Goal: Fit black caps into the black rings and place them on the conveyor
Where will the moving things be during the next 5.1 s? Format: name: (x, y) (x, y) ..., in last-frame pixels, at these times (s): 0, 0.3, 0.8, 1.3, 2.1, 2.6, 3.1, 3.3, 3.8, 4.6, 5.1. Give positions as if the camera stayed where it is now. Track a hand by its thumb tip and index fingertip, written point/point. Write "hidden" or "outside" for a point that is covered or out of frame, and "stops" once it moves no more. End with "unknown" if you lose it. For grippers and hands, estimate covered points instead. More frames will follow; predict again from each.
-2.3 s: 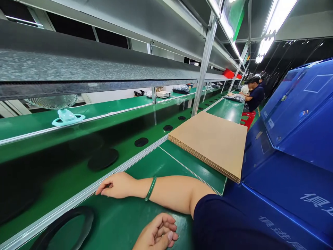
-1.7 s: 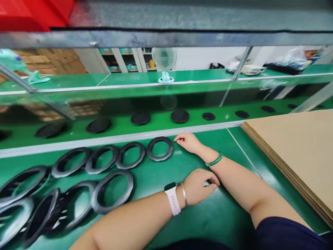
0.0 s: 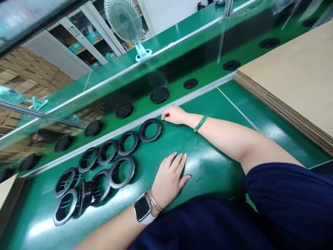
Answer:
black plastic ring: (150, 130) (150, 130) (150, 130) (150, 130) (150, 130) (150, 130) (150, 130) (150, 130) (150, 130) (162, 136) (168, 145)
left hand: (190, 176)/(186, 155) (193, 179)/(187, 156) (142, 92)/(142, 92) (163, 137)/(155, 124) (191, 179)/(188, 152) (185, 167)/(186, 146) (155, 87)/(154, 87) (177, 133)/(177, 125) (154, 118)/(149, 98) (171, 155)/(169, 139) (162, 151)/(166, 150)
right hand: (166, 118)/(162, 120) (166, 119)/(162, 121) (169, 105)/(166, 103) (168, 108)/(165, 107) (168, 108)/(165, 107) (169, 105)/(166, 104) (173, 99)/(170, 96) (172, 99)/(170, 96) (172, 100)/(170, 97) (166, 112)/(167, 111) (176, 96)/(177, 92)

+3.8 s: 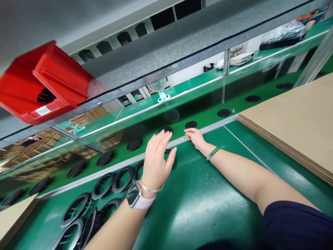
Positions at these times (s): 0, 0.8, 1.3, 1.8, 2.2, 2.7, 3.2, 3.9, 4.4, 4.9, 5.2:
black plastic ring: (167, 157) (175, 167) (182, 176) (177, 171) (173, 169) (171, 168) (173, 169) stops
black round cap: (191, 125) (191, 125) (191, 125) (189, 126) (189, 140) (186, 147) (176, 158) (175, 167) stops
left hand: (175, 150)/(173, 136) (184, 188)/(183, 170) (177, 181)/(181, 181) (172, 173)/(176, 168) (177, 180)/(176, 173) (173, 176)/(173, 165) (174, 176)/(171, 162) (179, 180)/(171, 169) (179, 181)/(171, 170) stops
right hand: (186, 134)/(185, 131) (180, 144)/(181, 143) (189, 131)/(190, 127) (185, 125)/(186, 126) (184, 140)/(186, 141) (183, 146)/(184, 147) (174, 157)/(174, 158) (174, 170)/(173, 169) (175, 171)/(178, 173) (174, 172)/(177, 171) (176, 170)/(172, 168)

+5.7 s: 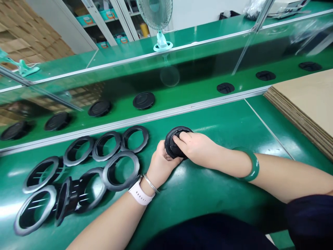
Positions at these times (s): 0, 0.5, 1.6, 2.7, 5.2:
black plastic ring: (179, 143) (179, 140) (178, 149) (187, 116) (183, 115)
black plastic ring: (135, 139) (135, 139) (135, 139) (175, 139) (212, 162)
black round cap: (179, 142) (179, 140) (178, 149) (187, 116) (184, 114)
left hand: (184, 158)/(173, 146) (182, 156)/(171, 142) (177, 150)/(172, 144) (175, 159)/(180, 141) unknown
right hand: (182, 146)/(174, 137) (182, 130)/(178, 125) (180, 153)/(177, 140) (196, 108)/(190, 109) (196, 107)/(189, 110)

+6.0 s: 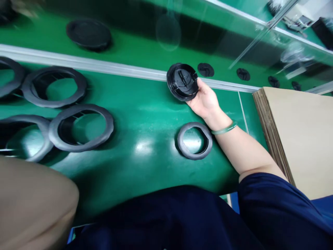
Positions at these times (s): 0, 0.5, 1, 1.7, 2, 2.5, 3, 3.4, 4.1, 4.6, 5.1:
black plastic ring: (183, 82) (189, 75) (138, 16) (138, 28) stops
black plastic ring: (195, 140) (192, 143) (183, 143) (184, 134) (175, 117) (165, 110) (166, 112) stops
black round cap: (183, 81) (189, 74) (138, 17) (139, 27) stops
black round cap: (206, 69) (206, 69) (206, 69) (197, 61) (206, 69) (185, 92) (174, 102) (176, 104) (178, 107) stops
right hand: (196, 80)/(188, 78) (194, 82)/(189, 77) (160, 59)/(157, 48) (197, 66)/(197, 67) (205, 73)/(202, 76) (177, 103)/(175, 103) (172, 114)/(169, 116) (171, 113)/(170, 114) (172, 114)/(173, 114) (171, 116)/(170, 114) (171, 115)/(166, 107)

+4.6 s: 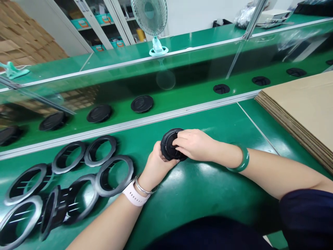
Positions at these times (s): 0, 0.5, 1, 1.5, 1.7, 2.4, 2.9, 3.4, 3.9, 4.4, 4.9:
black plastic ring: (174, 144) (174, 145) (173, 144) (172, 145) (173, 146) (170, 150) (155, 144) (166, 143) (173, 137) (174, 134) (179, 128)
black plastic ring: (100, 151) (100, 151) (100, 151) (100, 151) (100, 151) (100, 151) (100, 151) (119, 151) (201, 159) stops
black plastic ring: (69, 157) (69, 157) (69, 157) (69, 157) (69, 157) (69, 157) (69, 157) (69, 157) (64, 162) (136, 146) (167, 134)
black plastic ring: (27, 183) (27, 183) (27, 183) (27, 183) (27, 183) (27, 183) (27, 183) (27, 183) (20, 191) (103, 152) (134, 145)
black plastic ring: (114, 176) (114, 176) (114, 176) (114, 176) (114, 176) (114, 176) (114, 176) (135, 186) (225, 198) stops
black plastic ring: (80, 198) (80, 198) (80, 198) (80, 198) (80, 198) (80, 198) (80, 198) (98, 205) (184, 194) stops
black plastic ring: (51, 212) (51, 212) (51, 212) (51, 212) (51, 212) (51, 212) (51, 212) (51, 212) (64, 213) (121, 204) (144, 210)
black round cap: (175, 144) (174, 144) (173, 144) (173, 145) (173, 145) (171, 149) (161, 141) (169, 140) (174, 134) (175, 132) (180, 127)
left hand: (180, 159)/(169, 146) (179, 159)/(168, 146) (178, 156)/(166, 143) (177, 152)/(167, 140) (175, 151)/(168, 141) (172, 149)/(168, 143) (168, 155)/(159, 138) (149, 170)/(136, 150) (69, 168)/(54, 158) (142, 164)/(136, 148) (49, 218)/(41, 216)
right hand: (177, 147)/(176, 146) (177, 147)/(171, 142) (176, 137)/(172, 129) (175, 136)/(179, 133) (176, 136)/(180, 133) (176, 151)/(176, 140) (177, 133)/(176, 125) (180, 129)/(178, 122) (182, 123)/(180, 118) (183, 123)/(181, 117) (184, 120)/(182, 115)

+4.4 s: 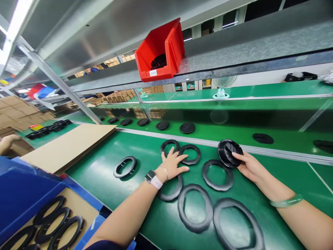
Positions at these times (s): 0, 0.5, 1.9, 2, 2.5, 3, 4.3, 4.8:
black plastic ring: (231, 153) (233, 152) (218, 126) stops
black plastic ring: (189, 154) (218, 154) stops
black plastic ring: (170, 148) (188, 152) stops
black plastic ring: (170, 186) (189, 197) stops
black plastic ring: (125, 167) (126, 165) (220, 161) (218, 161) (216, 164) (212, 164) stops
black round cap: (231, 153) (233, 152) (218, 126) stops
black round cap: (263, 138) (263, 138) (263, 138) (263, 138) (252, 136) (217, 154) (216, 160) (215, 161)
left hand: (188, 169)/(187, 156) (137, 168)/(134, 165) (216, 169)/(216, 164) (214, 168)/(213, 162) (212, 167)/(213, 168) (217, 176)/(214, 166) (215, 177)/(209, 163) (216, 177)/(210, 163)
right hand: (232, 154)/(231, 149) (234, 152)/(232, 148) (224, 135)/(221, 130) (231, 134)/(228, 129) (248, 133)/(249, 135) (220, 154)/(216, 154) (215, 163)/(215, 165) (216, 163)/(216, 166)

